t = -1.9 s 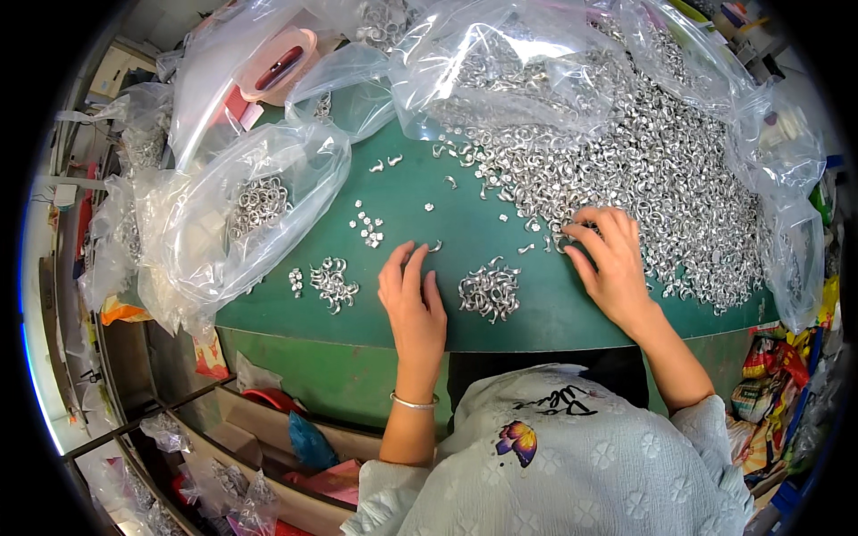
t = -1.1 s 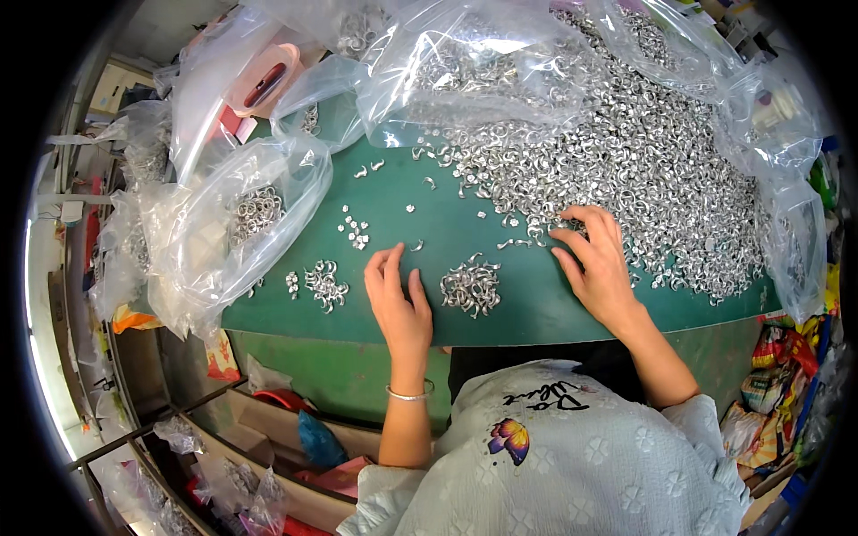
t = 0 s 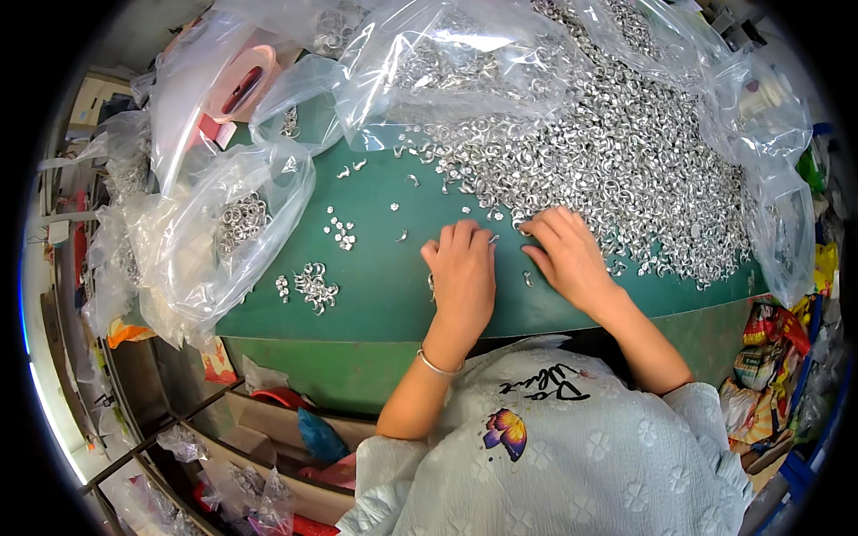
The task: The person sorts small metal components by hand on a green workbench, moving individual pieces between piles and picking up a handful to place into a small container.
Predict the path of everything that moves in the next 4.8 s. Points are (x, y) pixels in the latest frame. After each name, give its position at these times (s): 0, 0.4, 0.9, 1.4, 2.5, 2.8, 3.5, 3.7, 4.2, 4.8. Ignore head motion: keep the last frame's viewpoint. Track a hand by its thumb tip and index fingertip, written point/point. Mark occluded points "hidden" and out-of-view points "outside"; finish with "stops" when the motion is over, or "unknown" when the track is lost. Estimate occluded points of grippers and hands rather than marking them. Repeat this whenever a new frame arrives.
small bunch of curved silver metal pieces: (315, 287) (315, 287) (315, 287) (315, 287) (315, 287) (315, 287) (315, 287) (316, 280) (346, 286) (343, 323)
larger bunch of curved silver metal pieces: (442, 284) (442, 284) (467, 280) (461, 273) (474, 278) (466, 283) (455, 285) stops
left hand: (489, 250)/(489, 232) (511, 282)/(515, 271) (446, 286)/(440, 257) (500, 280)/(494, 262) (471, 270)/(471, 252) (463, 281)/(458, 263) (373, 276)/(365, 268) (352, 288)/(336, 276) (367, 282)/(346, 266) (330, 348)/(313, 336)
right hand: (530, 252)/(530, 242) (545, 265)/(541, 248) (522, 269)/(521, 248) (526, 235)/(522, 216) (505, 275)/(496, 259) (510, 260)/(509, 253) (485, 264)/(480, 247) (494, 269)/(488, 254) (439, 296)/(428, 284) (343, 330)/(333, 311)

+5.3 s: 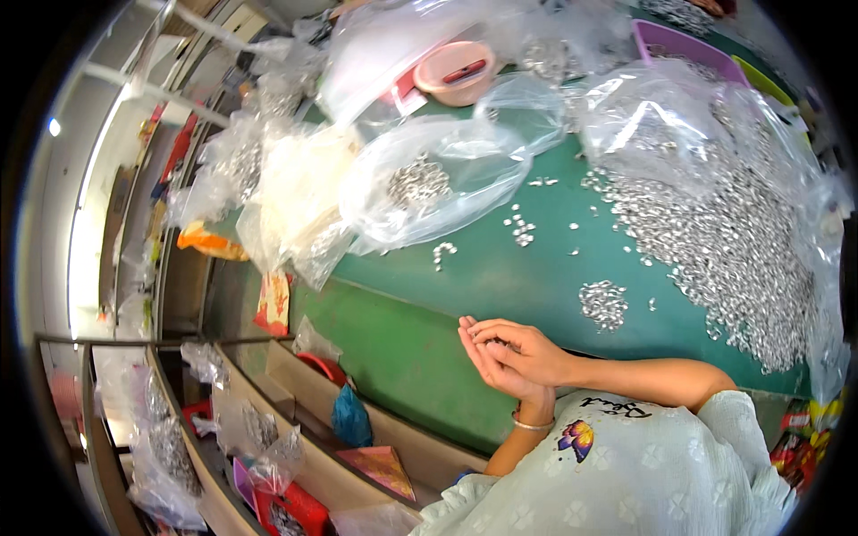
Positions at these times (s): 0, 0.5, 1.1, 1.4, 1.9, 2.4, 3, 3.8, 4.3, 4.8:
small bunch of curved silver metal pieces: (501, 348) (638, 324) (702, 320) (681, 297) (663, 291) (641, 307) (662, 277) (626, 148) hidden hidden
left hand: (513, 339)/(507, 312) (630, 306)/(641, 289) (676, 293)/(679, 283) (677, 253)/(679, 263) (649, 246)/(654, 263) (626, 273)/(642, 272) (642, 250)/(658, 233) (613, 144)/(612, 137) (574, 295)/(572, 265) (599, 302)/(602, 276)
right hand: (492, 346)/(477, 344) (614, 318)/(620, 303) (704, 312)/(710, 299) (729, 285)/(725, 267) (712, 311)/(711, 300) (700, 316)/(694, 311) (695, 320)/(688, 316) (674, 331)/(670, 327) (670, 331)/(668, 321) (641, 308)/(644, 289)

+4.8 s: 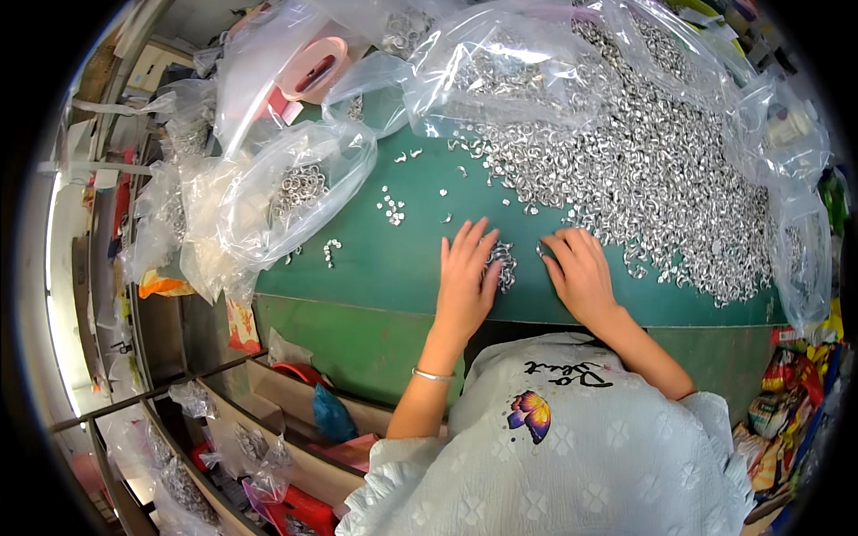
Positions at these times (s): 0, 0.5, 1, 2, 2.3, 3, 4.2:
larger bunch of curved silver metal pieces: (499, 267) (499, 267) (488, 273) (495, 329) (505, 347) hidden hidden
dark red handheld tool: (315, 72) (315, 72) (315, 72) (315, 72) (315, 72) (315, 72) (302, 58)
left hand: (496, 263)/(494, 235) (450, 231)/(446, 213) (441, 259)/(439, 252) (498, 313)/(516, 317) (510, 324)/(521, 329) (656, 43)/(641, 36) (293, 64)/(291, 61)
right hand: (549, 261)/(547, 240) (546, 240)/(542, 223) (507, 276)/(490, 243) (504, 373)/(491, 360) (554, 317)/(546, 307) (600, 280)/(602, 269) (612, 283)/(611, 277)

